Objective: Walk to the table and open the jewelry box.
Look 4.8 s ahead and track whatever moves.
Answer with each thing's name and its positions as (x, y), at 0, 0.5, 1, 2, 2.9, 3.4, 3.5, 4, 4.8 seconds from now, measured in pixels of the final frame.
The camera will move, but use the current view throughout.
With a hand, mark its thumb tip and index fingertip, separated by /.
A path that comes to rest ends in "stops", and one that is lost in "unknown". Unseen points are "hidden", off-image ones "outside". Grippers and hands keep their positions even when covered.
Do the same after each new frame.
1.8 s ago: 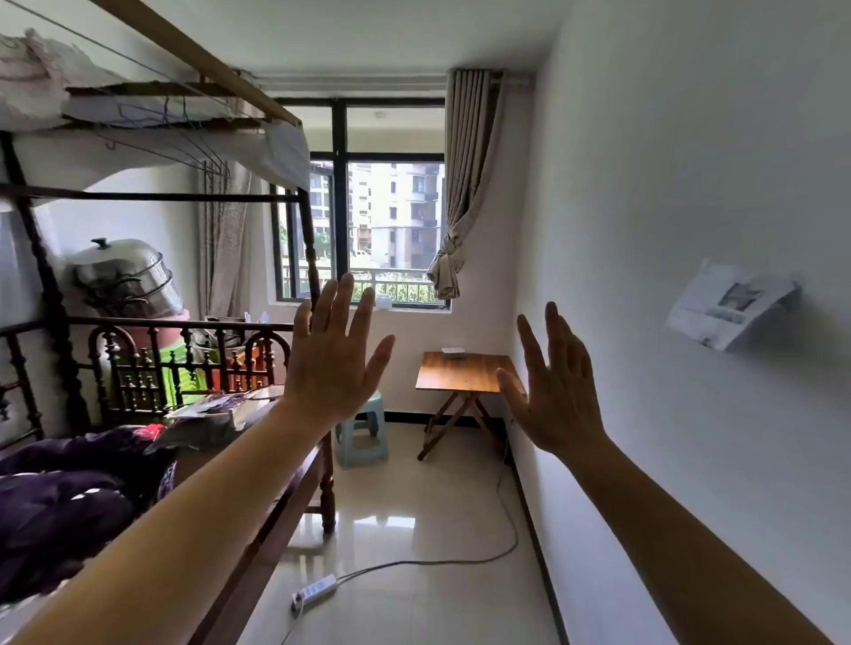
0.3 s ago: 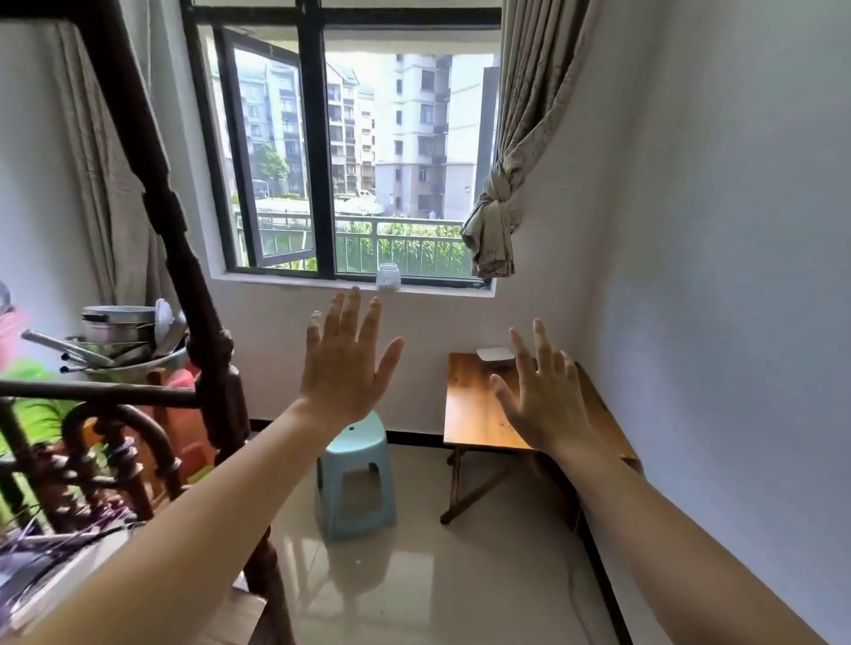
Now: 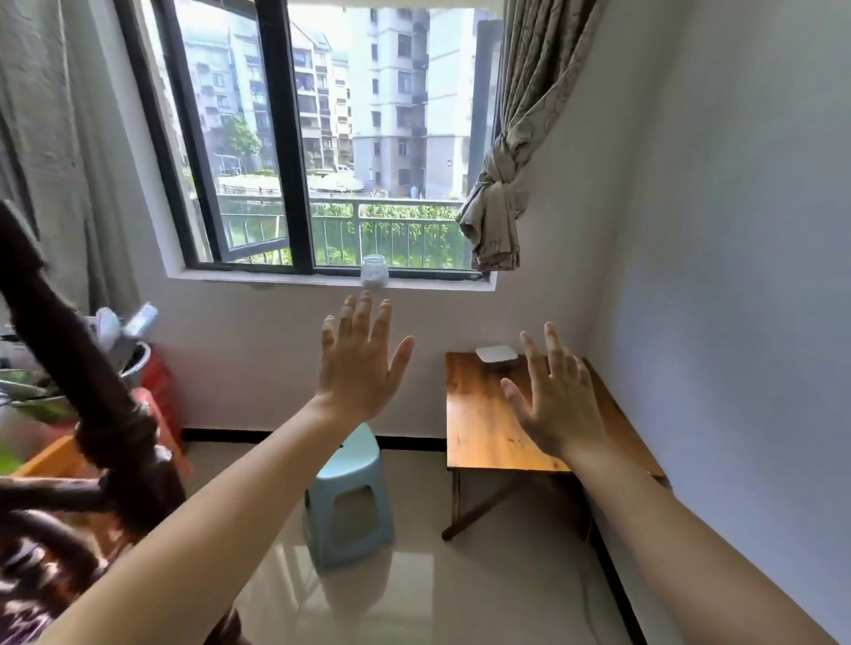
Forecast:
clear jewelry box with white lid: (497, 356) (497, 356) (497, 356) (497, 356) (495, 357) (499, 361) (498, 365) (484, 394) (481, 391)
left hand: (408, 340)/(383, 305) (420, 285)/(405, 268) (424, 267)/(417, 255) (480, 325)/(478, 320) (485, 353)/(478, 347) (486, 350)/(487, 346) (485, 352)/(486, 348) (470, 371)/(480, 373) (467, 375)/(479, 373)
right hand: (505, 380)/(525, 336) (480, 310)/(494, 287) (474, 295)/(488, 281) (517, 340)/(537, 338) (506, 363)/(518, 365) (511, 362)/(524, 363) (508, 366)/(522, 368) (483, 394)/(499, 400) (477, 395)/(497, 402)

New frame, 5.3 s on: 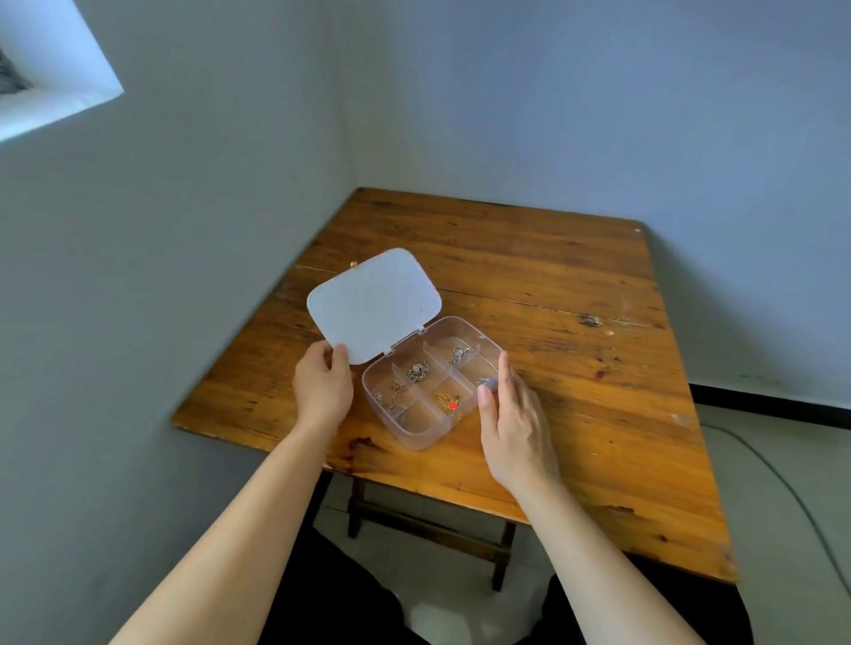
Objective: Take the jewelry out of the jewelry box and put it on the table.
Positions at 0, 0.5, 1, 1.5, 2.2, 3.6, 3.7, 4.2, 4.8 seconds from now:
clear jewelry box with white lid: (419, 362) (399, 357) (367, 344) (383, 333) stops
rose-gold necklace: (396, 391) (396, 391) (396, 391) (396, 391) (350, 337) (401, 310) (454, 306) (515, 372) (517, 388)
silver necklace with small pendant: (418, 372) (418, 372) (418, 372) (418, 372) (371, 334) (520, 285) (561, 289) (604, 354) (580, 398)
left hand: (337, 342)/(349, 350) (319, 347)/(333, 355) (297, 342)/(287, 336) (346, 317)/(346, 307) (336, 346)/(347, 344) (382, 220)/(392, 228) (411, 197)/(422, 206) (518, 317)/(522, 321) (494, 364)/(502, 358)
right hand: (483, 389)/(505, 351) (464, 372)/(480, 337) (420, 353)/(439, 339) (410, 332)/(408, 321) (383, 339)/(388, 334) (541, 210)/(529, 212) (573, 206)/(561, 206) (612, 289)/(602, 291) (580, 369)/(570, 361)

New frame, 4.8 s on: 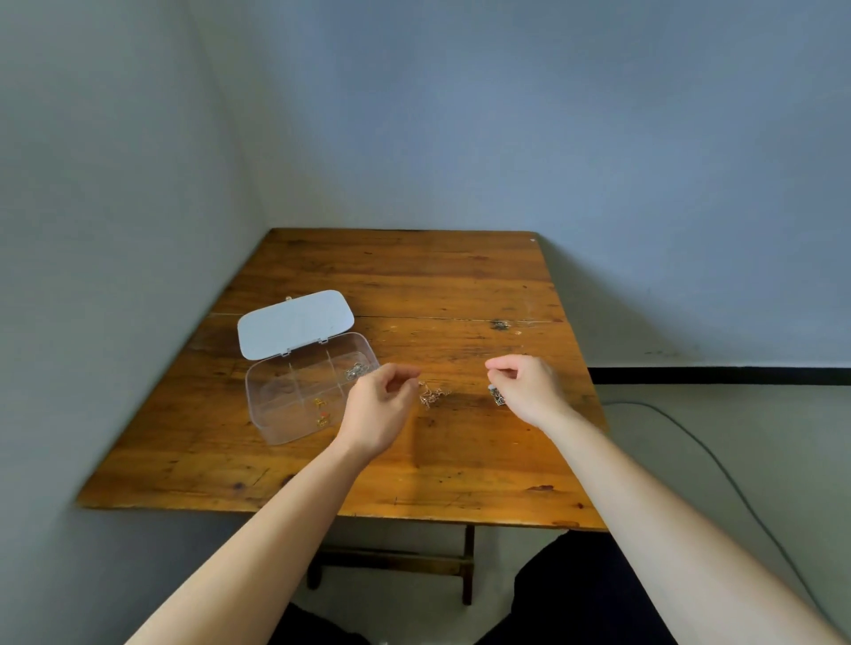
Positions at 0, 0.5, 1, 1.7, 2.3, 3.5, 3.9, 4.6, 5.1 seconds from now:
gold necklace with red pendant: (320, 412) hidden hidden (304, 411) (295, 421) (457, 311) (455, 347) (447, 356) (447, 356)
silver chain necklace: (367, 401) (367, 401) (365, 400) (363, 399) (342, 404) (506, 259) (496, 347) stops
left hand: (412, 377)/(420, 370) (330, 412)/(321, 385) (328, 420)/(330, 406) (322, 421)/(316, 411) (304, 406)/(292, 401) (441, 261)/(444, 250) (429, 344)/(439, 341) (296, 375)/(297, 359) (294, 393)/(298, 383)
right hand: (493, 369)/(485, 363) (385, 388)/(360, 372) (366, 401)/(356, 403) (362, 408)/(351, 402) (338, 398)/(337, 389) (509, 259)/(514, 240) (512, 351)/(498, 345) (402, 348)/(386, 344) (365, 384)/(352, 380)

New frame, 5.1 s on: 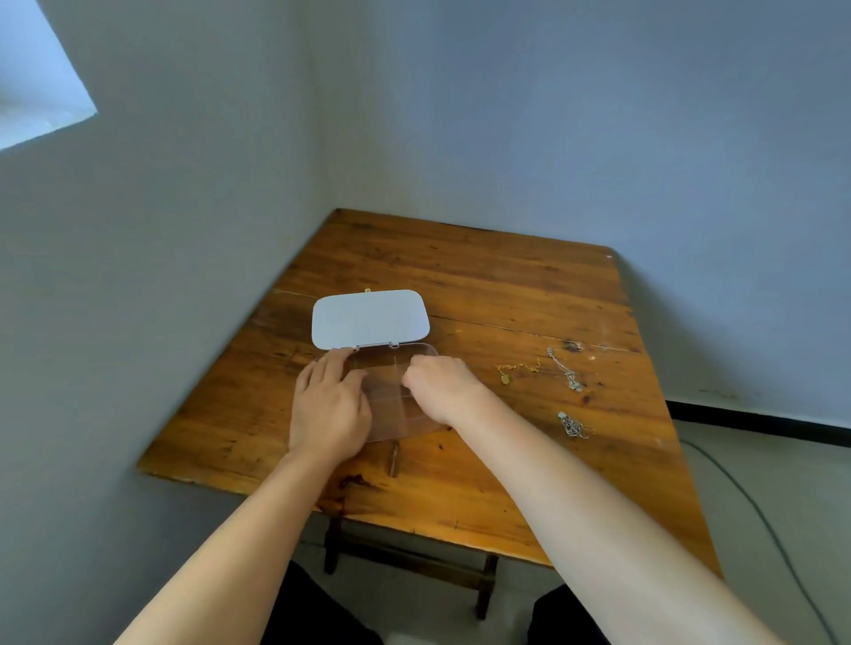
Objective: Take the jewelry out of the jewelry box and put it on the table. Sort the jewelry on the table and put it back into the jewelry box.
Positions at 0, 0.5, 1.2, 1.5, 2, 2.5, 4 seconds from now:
silver necklace with round white pendant: (415, 385) (410, 388) (476, 347) (539, 382) (565, 477) stops
left hand: (357, 389)/(360, 378) (357, 389)/(360, 377) (358, 384)/(362, 371) (400, 379)/(396, 369) (498, 469)/(501, 446) (498, 450)/(497, 437) (496, 424)/(510, 416)
right hand: (429, 390)/(415, 383) (421, 387)/(408, 380) (491, 324)/(488, 318) (550, 354)/(544, 349) (580, 464)/(563, 439) (594, 441)/(598, 414) (593, 428)/(592, 431)

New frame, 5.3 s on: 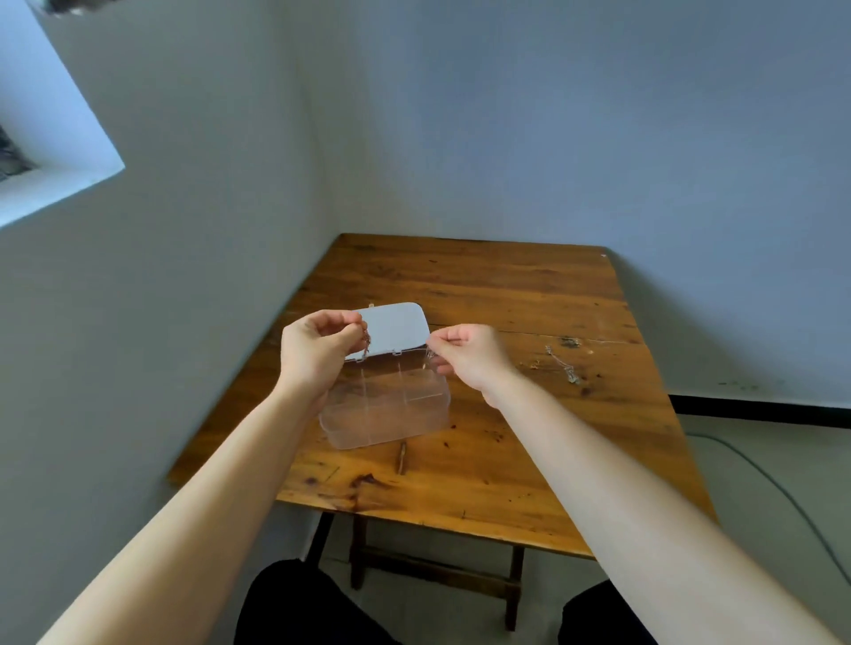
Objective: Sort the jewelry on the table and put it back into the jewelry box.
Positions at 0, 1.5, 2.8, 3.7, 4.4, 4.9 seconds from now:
rose-gold necklace: (364, 356) (383, 387) stops
silver necklace with small pendant: (431, 360) (418, 379) stops
gold necklace with red pendant: (531, 366) (531, 366) (527, 377) (381, 361) (388, 417) (388, 423)
silver chain necklace: (568, 368) (568, 368) (584, 376) (445, 295) (437, 418) hidden
left hand: (357, 326)/(359, 323) (498, 391)/(502, 357) (512, 402)/(533, 391) (368, 334)/(379, 326) (379, 393)/(391, 381) (488, 414)/(499, 406)
right hand: (432, 338)/(430, 336) (577, 382)/(588, 361) (599, 376)/(599, 382) (453, 283)/(447, 284) (446, 370)/(435, 362) (569, 413)/(557, 405)

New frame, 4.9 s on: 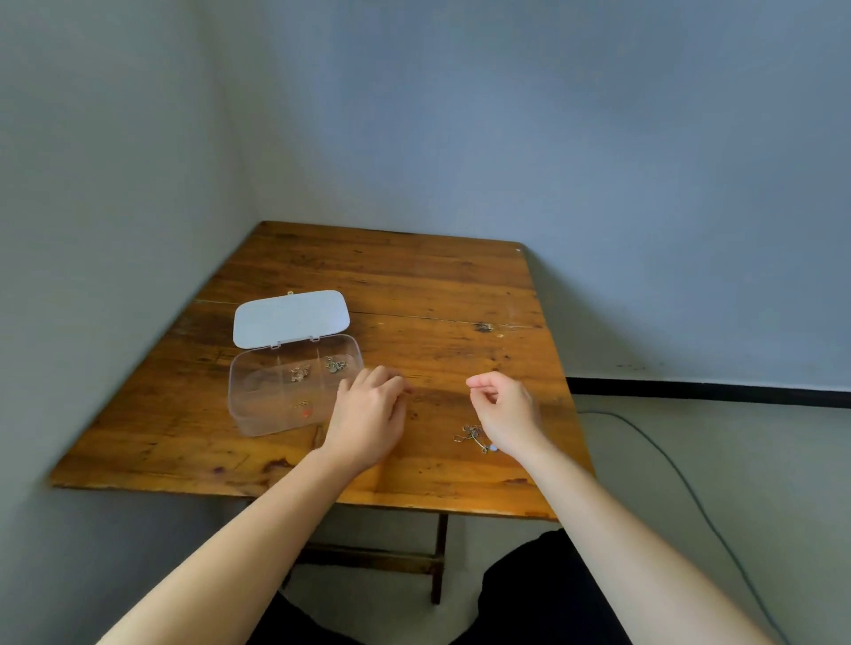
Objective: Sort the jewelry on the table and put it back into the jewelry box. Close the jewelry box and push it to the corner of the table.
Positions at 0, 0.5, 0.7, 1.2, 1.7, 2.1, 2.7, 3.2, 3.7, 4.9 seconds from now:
silver necklace with round white pendant: (475, 438) (464, 433) (465, 425) (505, 357) (490, 298) (455, 299) stops
left hand: (400, 392)/(410, 385) (401, 420)/(407, 415) (400, 420)/(406, 415) (417, 401)/(422, 384) (433, 341)/(422, 328) (432, 342)/(420, 331) (431, 339)/(422, 331) (287, 321)/(275, 301) (241, 312)/(226, 313) (283, 424)/(264, 336)
right hand: (474, 388)/(465, 382) (469, 428)/(472, 416) (471, 424)/(473, 422) (512, 338)/(507, 348) (497, 271)/(492, 278) (459, 288)/(457, 293) (481, 313)/(483, 288) (388, 329)/(410, 311) (309, 406)/(358, 332) (314, 404)/(349, 340)

